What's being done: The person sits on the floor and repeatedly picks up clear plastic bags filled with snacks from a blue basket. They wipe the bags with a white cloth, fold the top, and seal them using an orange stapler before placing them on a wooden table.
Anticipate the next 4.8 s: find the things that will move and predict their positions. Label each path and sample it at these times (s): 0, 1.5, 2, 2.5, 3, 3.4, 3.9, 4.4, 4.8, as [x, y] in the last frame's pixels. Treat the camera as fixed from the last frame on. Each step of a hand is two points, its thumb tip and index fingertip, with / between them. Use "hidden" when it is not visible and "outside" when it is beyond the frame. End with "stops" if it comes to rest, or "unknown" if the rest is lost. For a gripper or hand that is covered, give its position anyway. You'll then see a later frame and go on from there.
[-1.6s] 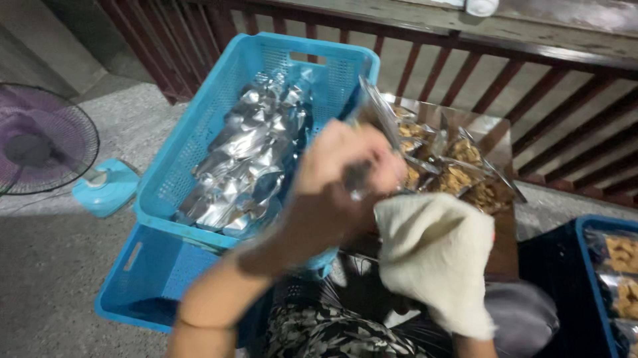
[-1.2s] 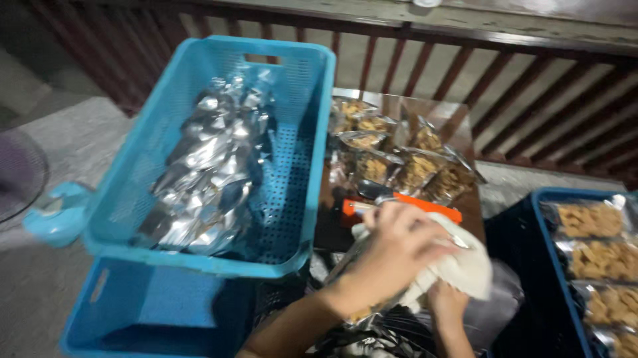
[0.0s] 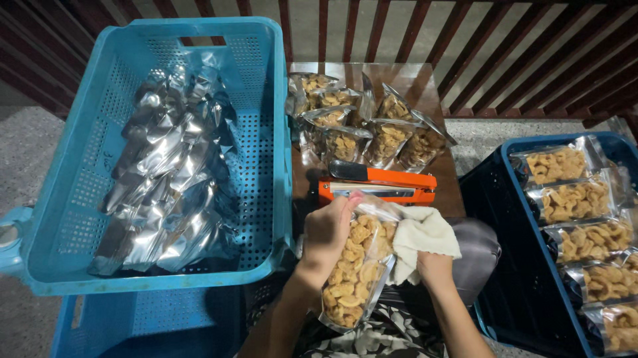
white cloth: [423, 239] [406, 210] [399, 214] [391, 211] [404, 212] [406, 212] [422, 223] [406, 223] [418, 237]
clear foil snack bag: [357, 266] [352, 284] [348, 295] [344, 283] [345, 278] [350, 276] [358, 273] [354, 265] [385, 229]
left hand: [357, 200]/[350, 204] [369, 213]/[368, 199] [360, 209]/[367, 202] [356, 205]/[361, 198] [357, 205]/[363, 198] [357, 206]/[363, 197] [374, 207]/[370, 206] [359, 194]/[361, 194] [360, 163]/[362, 164]
right hand: [411, 239]/[411, 226] [389, 221]/[386, 204] [396, 233]/[393, 200] [395, 239]/[378, 213] [394, 234]/[394, 200] [403, 230]/[399, 200] [411, 227]/[404, 198] [413, 220]/[403, 206] [411, 219]/[399, 206]

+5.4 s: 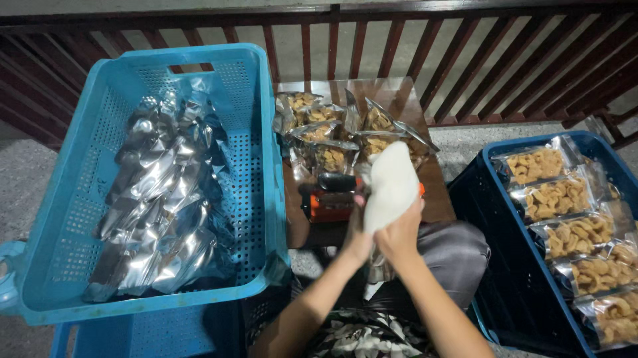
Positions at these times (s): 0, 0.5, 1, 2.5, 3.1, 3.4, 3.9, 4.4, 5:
white cloth: [391, 187] [373, 205] [394, 232] [419, 250] [478, 167] [422, 177] [397, 174] [415, 224] [320, 235]
clear foil snack bag: [373, 224] [334, 182] [360, 188] [376, 191] [429, 144] [390, 156] [375, 164] [376, 171] [376, 171]
left hand: [357, 198]/[366, 179] [334, 175]/[339, 166] [329, 172]/[330, 159] [359, 165]/[381, 151] [417, 157]/[425, 125] [384, 160]/[397, 139] [374, 159]/[373, 145] [364, 228]/[359, 197] [180, 197]/[164, 191]
right hand: [363, 211]/[375, 181] [359, 230]/[372, 205] [379, 241]/[385, 216] [411, 257]/[407, 219] [468, 151]/[495, 104] [425, 161]/[420, 140] [400, 168]/[398, 146] [407, 203]/[412, 189] [308, 204]/[304, 192]

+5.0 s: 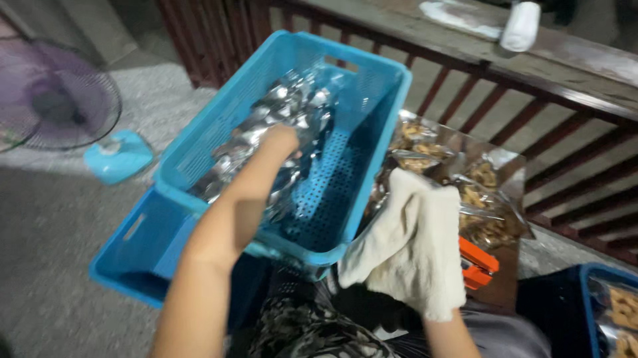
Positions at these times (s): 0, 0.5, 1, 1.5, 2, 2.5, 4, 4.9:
white cloth: [414, 244] [322, 236] [359, 197] [572, 258] [487, 317] [476, 314] [502, 316] [512, 276]
clear foil snack bag: hidden [294, 180] [325, 161] [488, 206] [443, 315] [429, 317] [452, 324] [457, 322]
left hand: [300, 156]/[289, 145] [300, 163]/[288, 159] [342, 128]/[337, 138] [567, 249]/[544, 234] [465, 251]/[465, 257] [463, 254]/[459, 249] [476, 260]/[480, 261] [471, 256]/[480, 260]
right hand: [419, 211]/[416, 200] [310, 205]/[311, 190] [366, 185]/[368, 179] [509, 264]/[552, 257] [512, 289]/[514, 276] [492, 288]/[495, 277] [483, 283]/[480, 269] [498, 295]/[505, 275]

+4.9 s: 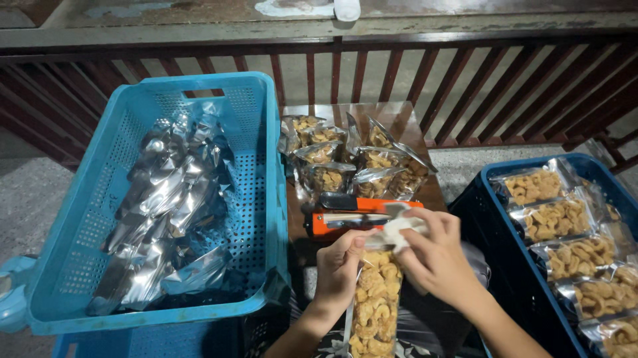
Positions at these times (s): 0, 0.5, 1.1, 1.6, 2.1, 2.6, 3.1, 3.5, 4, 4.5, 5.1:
white cloth: [404, 234] [405, 241] [418, 239] [394, 245] [397, 236] [420, 244] [379, 254] [369, 209] [369, 245] [368, 285] [361, 265]
clear foil snack bag: [377, 301] [374, 305] [386, 314] [382, 306] [388, 302] [383, 266] [369, 214] [373, 219] [328, 192] [340, 215] [369, 206]
left hand: [363, 235]/[374, 233] [369, 241]/[378, 236] [380, 253]/[386, 246] [373, 243]/[374, 246] [380, 230]/[387, 228] [347, 199]/[360, 203] [359, 211]/[373, 199] [353, 235]/[373, 204] [323, 219]/[332, 218] [317, 200]/[342, 196] [340, 225]/[367, 205]
right hand: [400, 255]/[398, 235] [410, 265]/[403, 242] [426, 272]/[426, 236] [407, 265]/[395, 237] [406, 254]/[397, 228] [423, 240]/[401, 228] [390, 282]/[371, 249] [357, 238]/[371, 194] [356, 264]/[375, 225] [395, 249]/[378, 240] [346, 280]/[354, 235]

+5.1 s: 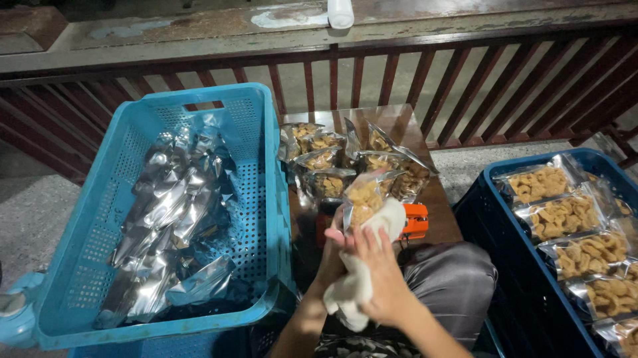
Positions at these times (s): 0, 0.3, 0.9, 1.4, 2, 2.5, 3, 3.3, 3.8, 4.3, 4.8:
white cloth: [361, 268] [374, 274] [421, 272] [435, 236] [423, 230] [421, 233] [431, 219] [431, 205] [428, 189] [408, 196] [412, 183]
clear foil snack bag: [377, 185] [377, 185] [377, 185] [377, 185] [377, 185] [377, 185] [382, 163] [383, 148] [379, 154] [376, 158] [386, 143]
clear foil snack bag: [367, 209] [372, 205] [391, 191] [430, 184] [408, 181] [405, 184] [406, 168] [406, 157] [403, 148] [397, 150] [409, 138]
bunch of clear foil snack bags: [353, 159] [353, 159] [353, 159] [353, 159] [353, 159] [347, 159] [353, 145] [351, 136] [347, 128] [339, 124] [339, 124]
left hand: [338, 228]/[365, 208] [364, 245]/[363, 213] [380, 184]/[386, 171] [426, 199]/[419, 167] [382, 180]/[377, 168] [333, 185]/[284, 176] [340, 175]/[295, 161] [343, 162]/[299, 149] [349, 159]/[327, 156] [372, 192]/[367, 187] [390, 152]/[384, 149]
right hand: [346, 284]/[353, 238] [367, 229]/[398, 183] [423, 241]/[440, 199] [436, 196]/[447, 186] [417, 189]/[428, 183] [407, 192]/[440, 163] [403, 182]/[423, 147] [402, 165]/[424, 135] [400, 157]/[428, 129] [397, 182]/[404, 168] [399, 148]/[424, 133]

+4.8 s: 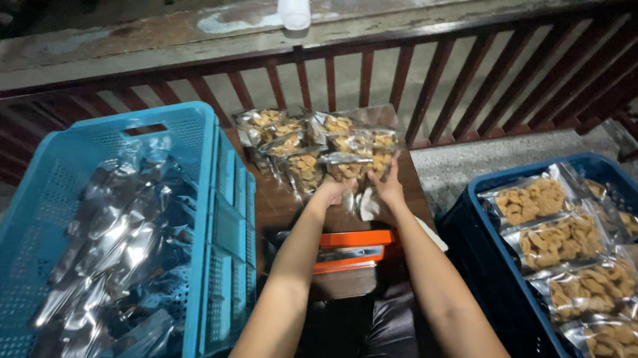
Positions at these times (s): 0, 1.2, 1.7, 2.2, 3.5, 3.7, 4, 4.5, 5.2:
white cloth: [384, 211] [386, 199] [383, 198] [379, 204] outside [254, 344] [231, 354] outside outside
clear foil snack bag: [347, 174] [357, 157] [351, 148] [351, 155] stops
clear foil snack bag: [379, 161] [383, 143] [378, 133] [381, 138] hidden hidden hidden hidden hidden
clear foil snack bag: [140, 338] [140, 338] [140, 338] [140, 338] [140, 338] [145, 335] [154, 331] [166, 310] outside
left hand: [357, 178]/[352, 173] [368, 179]/[370, 166] [372, 167]/[370, 147] [330, 187]/[325, 180] [136, 317]/[158, 303] [137, 293]/[138, 289] [116, 339]/[101, 323] [90, 353]/[90, 352] outside/[229, 337]
right hand: [368, 173]/[396, 154] [374, 165]/[386, 150] [368, 168]/[379, 143] [362, 175]/[380, 183] outside/[280, 351] [254, 339]/[247, 318] [195, 342]/[193, 319] outside/[172, 327] [338, 347]/[338, 315]

